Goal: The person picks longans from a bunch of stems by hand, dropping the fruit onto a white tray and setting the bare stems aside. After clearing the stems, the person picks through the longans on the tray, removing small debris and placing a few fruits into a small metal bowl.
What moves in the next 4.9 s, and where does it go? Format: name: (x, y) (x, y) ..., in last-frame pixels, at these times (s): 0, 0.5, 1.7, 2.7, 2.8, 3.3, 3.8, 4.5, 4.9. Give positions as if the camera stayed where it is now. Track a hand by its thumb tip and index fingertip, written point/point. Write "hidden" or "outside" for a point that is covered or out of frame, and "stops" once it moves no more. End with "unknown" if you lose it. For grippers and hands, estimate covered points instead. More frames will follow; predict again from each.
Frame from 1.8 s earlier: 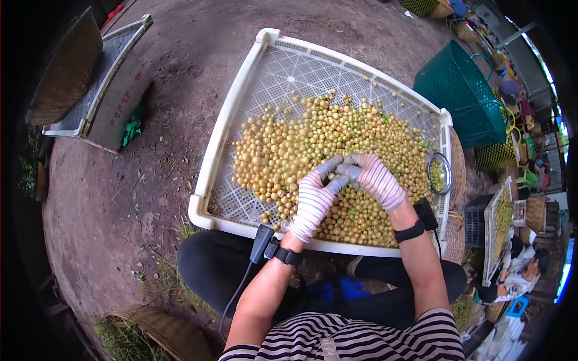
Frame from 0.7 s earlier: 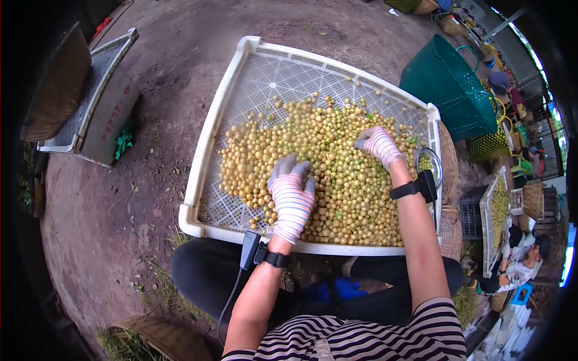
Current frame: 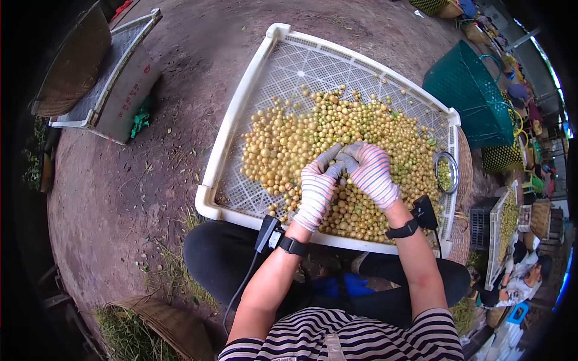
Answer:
left hand: (344, 163)/(339, 148) (337, 157)/(335, 155) (330, 162)/(325, 157) (328, 179)/(323, 154) (323, 172)/(311, 147) (337, 166)/(322, 140) (328, 168)/(331, 160) (357, 179)/(343, 145) (347, 177)/(335, 154)
right hand: (344, 158)/(342, 153) (349, 142)/(348, 144) (361, 136)/(358, 139) (338, 122)/(338, 119) (339, 134)/(342, 130) (333, 143)/(334, 146) (366, 153)/(364, 154) (376, 143)/(372, 149) (366, 144)/(364, 139)

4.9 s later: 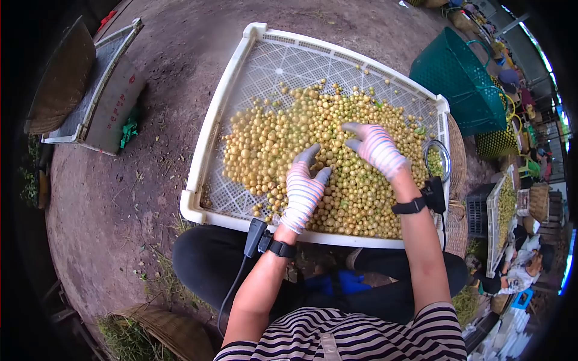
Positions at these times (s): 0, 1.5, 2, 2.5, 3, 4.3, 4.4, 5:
left hand: (329, 172)/(316, 149) (351, 178)/(341, 154) (334, 166)/(335, 159) (325, 168)/(328, 158) (331, 169)/(332, 167) (371, 201)/(381, 179) (367, 194)/(374, 175) (327, 149)/(325, 130)
right hand: (347, 137)/(344, 132) (342, 174)/(343, 170) (337, 172)/(334, 176) (344, 166)/(337, 169) (359, 179)/(352, 182) (386, 182)/(392, 155) (382, 181)/(386, 148) (362, 118)/(368, 114)

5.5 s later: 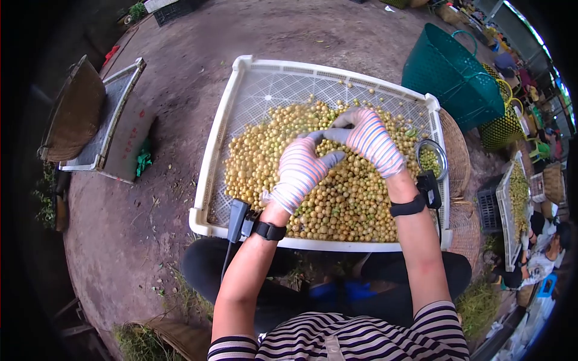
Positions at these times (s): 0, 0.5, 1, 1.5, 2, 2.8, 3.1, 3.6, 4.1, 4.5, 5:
thin longan stem: hidden (306, 163) (301, 161) (294, 155) (298, 159) (285, 160) (296, 169) (306, 166) (301, 162) (295, 166) hidden
left hand: (336, 155)/(323, 136) (306, 155)/(307, 156) (310, 155)/(311, 153) (300, 149)/(303, 146) (298, 152)/(300, 149) (275, 151)/(279, 150) (304, 165)/(305, 162) (308, 167)/(311, 167) (291, 154)/(295, 154) (286, 156)/(291, 154) (335, 277)/(340, 267)
right hand: (327, 134)/(336, 129) (306, 176)/(311, 167) (332, 178)/(339, 178) (332, 178)/(329, 154) (322, 184)/(329, 189) (338, 135)/(333, 137) (326, 155)/(320, 152) (309, 179)/(307, 175) (328, 189)/(321, 163) (326, 178)/(317, 176) (325, 149)/(329, 146)

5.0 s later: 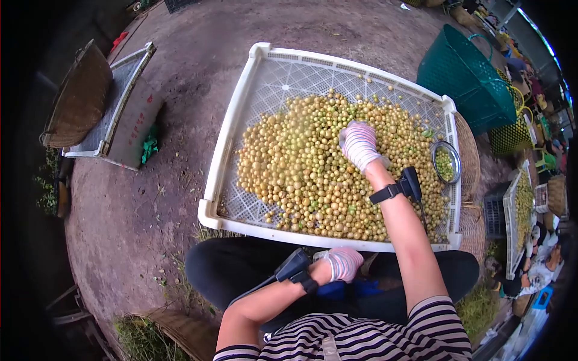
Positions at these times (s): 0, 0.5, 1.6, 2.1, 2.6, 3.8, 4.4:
left hand: (347, 276)/(353, 266) (372, 245)/(375, 235) (339, 174)/(340, 165) (331, 170)/(330, 169) (348, 186)/(347, 183) (368, 258)/(367, 252) (358, 182)/(357, 178)
right hand: (344, 144)/(348, 141) (348, 124)/(347, 118) (348, 168)/(339, 165) (354, 176)/(358, 179) (368, 176)/(365, 174) (341, 171)/(348, 164) (360, 173)/(360, 180)

